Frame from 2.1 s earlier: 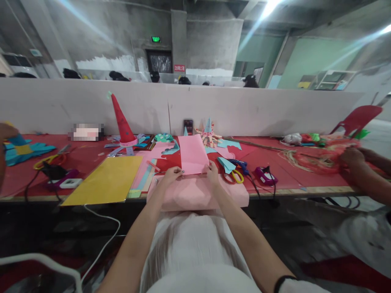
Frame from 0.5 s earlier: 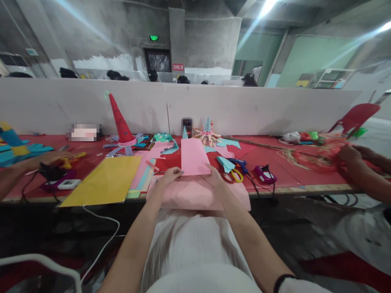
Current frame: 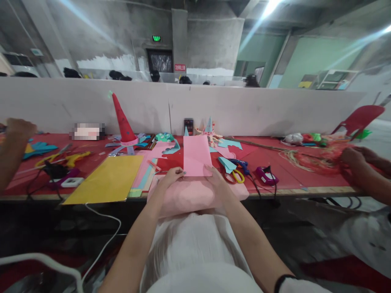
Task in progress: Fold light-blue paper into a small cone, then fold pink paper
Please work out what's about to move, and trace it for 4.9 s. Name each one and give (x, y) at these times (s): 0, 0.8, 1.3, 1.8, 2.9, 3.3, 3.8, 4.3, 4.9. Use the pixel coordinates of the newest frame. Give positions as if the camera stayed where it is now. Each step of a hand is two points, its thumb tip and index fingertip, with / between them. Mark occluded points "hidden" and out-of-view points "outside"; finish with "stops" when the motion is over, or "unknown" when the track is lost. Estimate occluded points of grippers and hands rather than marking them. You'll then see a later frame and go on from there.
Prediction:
pink paper sheet: (197, 156) (199, 158) (200, 159) (199, 157) (199, 157) (209, 156) (205, 156) stops
left hand: (186, 173)/(184, 174) (187, 174)/(184, 174) (187, 174)/(184, 175) (186, 173)/(183, 174) (187, 173)/(186, 175) (192, 167)/(192, 169) (195, 169)/(193, 171) stops

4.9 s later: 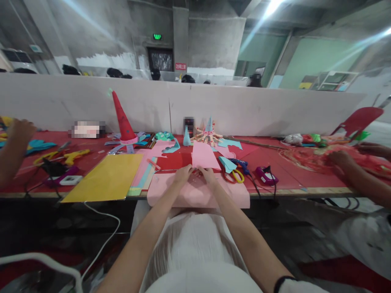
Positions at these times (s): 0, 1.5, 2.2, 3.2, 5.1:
right hand: (197, 166)/(195, 170) (196, 166)/(195, 174) (196, 167)/(195, 174) (196, 167)/(194, 174) (213, 160)/(204, 162)

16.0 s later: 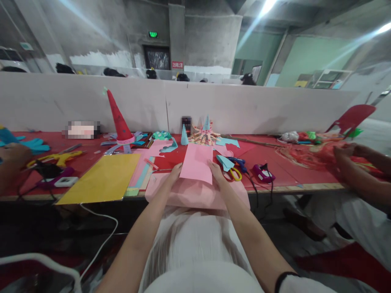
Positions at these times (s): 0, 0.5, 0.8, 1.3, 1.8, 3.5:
left hand: (187, 166)/(188, 165) (184, 164)/(181, 167) (181, 161)/(181, 158) (183, 161)/(182, 166) stops

